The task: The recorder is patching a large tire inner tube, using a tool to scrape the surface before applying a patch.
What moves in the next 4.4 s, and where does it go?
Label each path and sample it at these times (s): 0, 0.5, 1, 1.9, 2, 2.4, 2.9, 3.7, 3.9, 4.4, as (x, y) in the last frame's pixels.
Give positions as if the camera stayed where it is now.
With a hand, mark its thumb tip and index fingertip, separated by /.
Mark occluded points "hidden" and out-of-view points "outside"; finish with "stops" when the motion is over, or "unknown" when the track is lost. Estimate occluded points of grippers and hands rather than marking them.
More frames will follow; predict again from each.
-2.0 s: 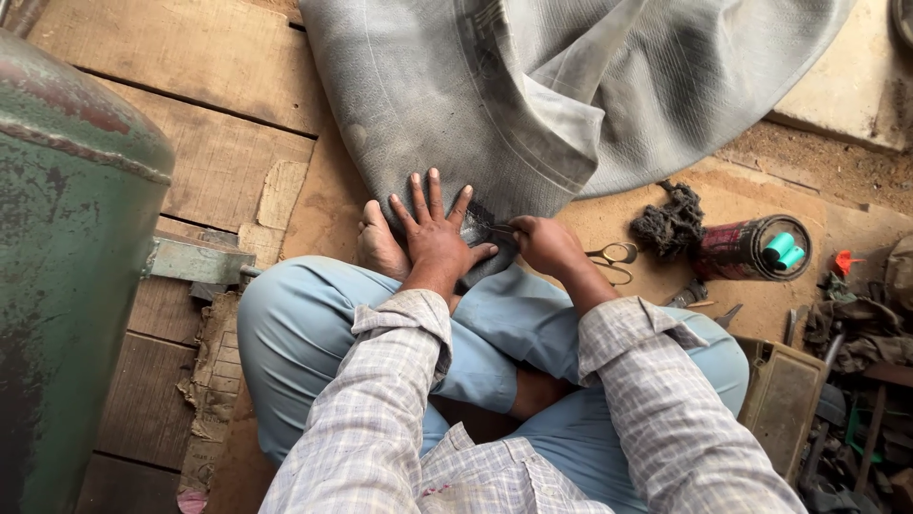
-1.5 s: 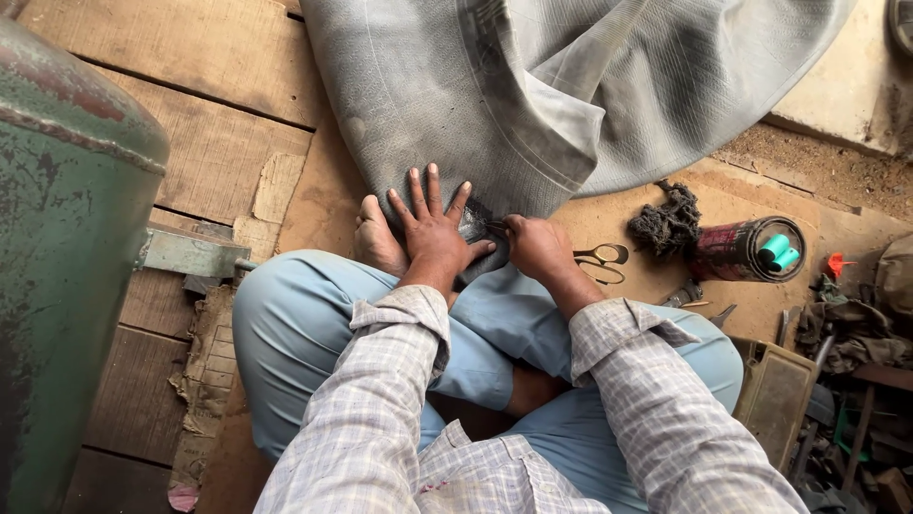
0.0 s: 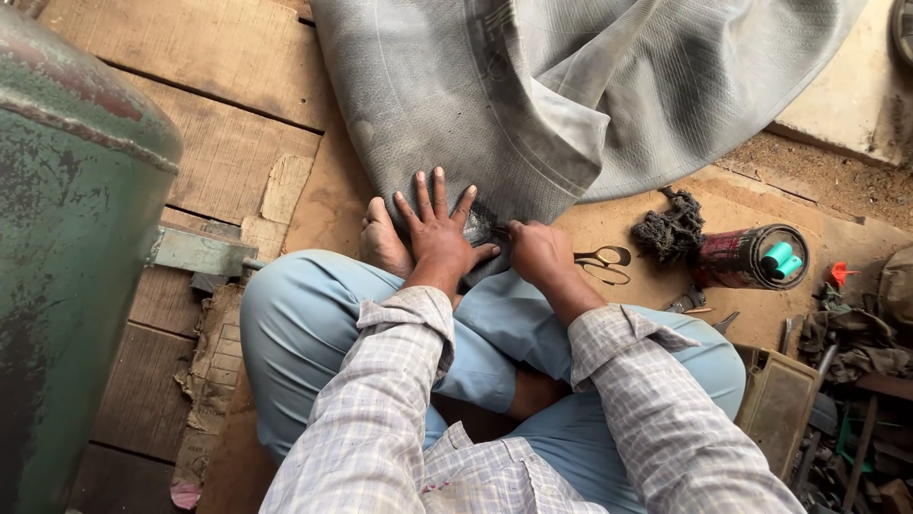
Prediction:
large brass-handled scissors: (559, 251) (556, 251) (555, 250) (556, 250) (557, 253) (549, 254) (537, 256) (529, 256) stops
left hand: (497, 252)/(472, 185) (497, 250)/(473, 185) (498, 250)/(473, 183) (478, 273)/(464, 191) (480, 271)/(465, 190) (481, 273)/(464, 192) (481, 272)/(464, 190) (481, 270)/(465, 188) stops
right hand: (514, 238)/(507, 227) (510, 230)/(513, 227) (508, 233)/(514, 230) (504, 230)/(519, 225) (505, 232)/(520, 230) (497, 234)/(511, 230) (485, 242)/(499, 237) (474, 241)/(489, 237) (474, 239)/(491, 238) (473, 246)/(484, 241)

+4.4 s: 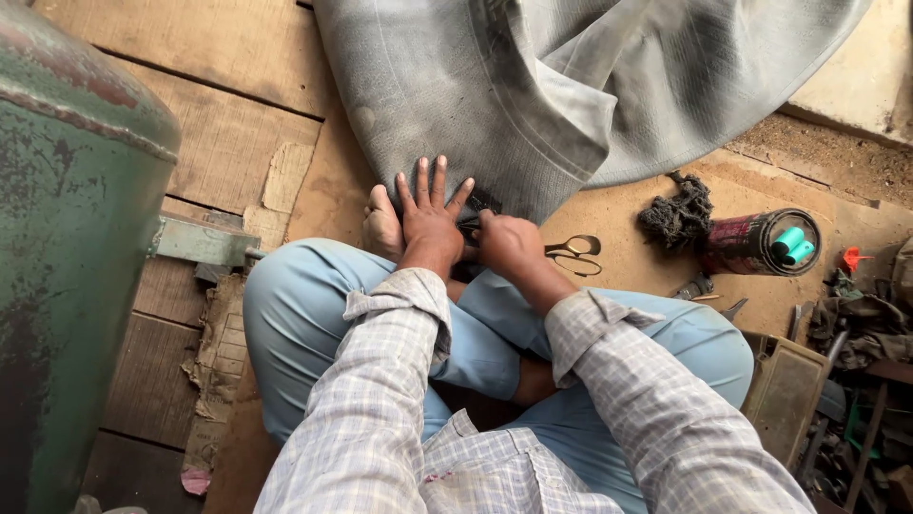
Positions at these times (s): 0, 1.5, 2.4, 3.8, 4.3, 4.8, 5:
large brass-handled scissors: (531, 246) (533, 246) (546, 242) (534, 246) (533, 243) (545, 243) (556, 242)
right hand: (478, 234)/(489, 230) (480, 230)/(495, 227) (492, 229)/(509, 227) (478, 237)/(492, 231) (480, 235)/(489, 226) (488, 237)/(499, 230) (499, 228)/(514, 225)

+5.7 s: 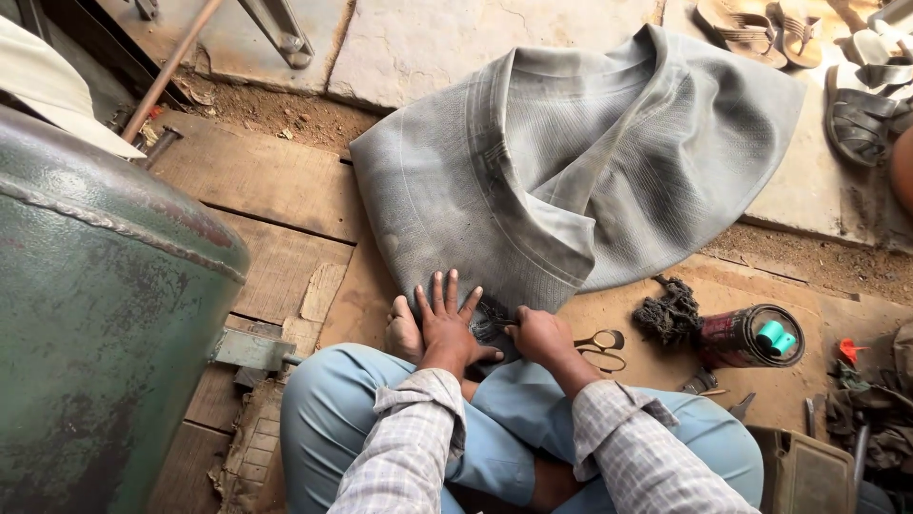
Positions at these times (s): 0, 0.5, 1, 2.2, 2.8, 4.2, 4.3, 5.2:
large brass-handled scissors: (559, 338) (583, 350) (569, 346) (570, 351) (603, 344) (606, 338) (606, 338) (614, 342)
left hand: (500, 358)/(478, 285) (506, 365)/(483, 293) (507, 364)/(485, 292) (512, 360)/(470, 287) (491, 303)/(440, 264) (478, 319)/(452, 341) (475, 316)/(454, 349) (476, 308)/(473, 321)
right hand: (507, 328)/(521, 324) (527, 328)/(542, 328) (513, 330)/(531, 327) (516, 331)/(533, 328) (586, 319)/(585, 321) (577, 306)/(588, 313) (578, 306)/(589, 312) (590, 323)/(601, 321)

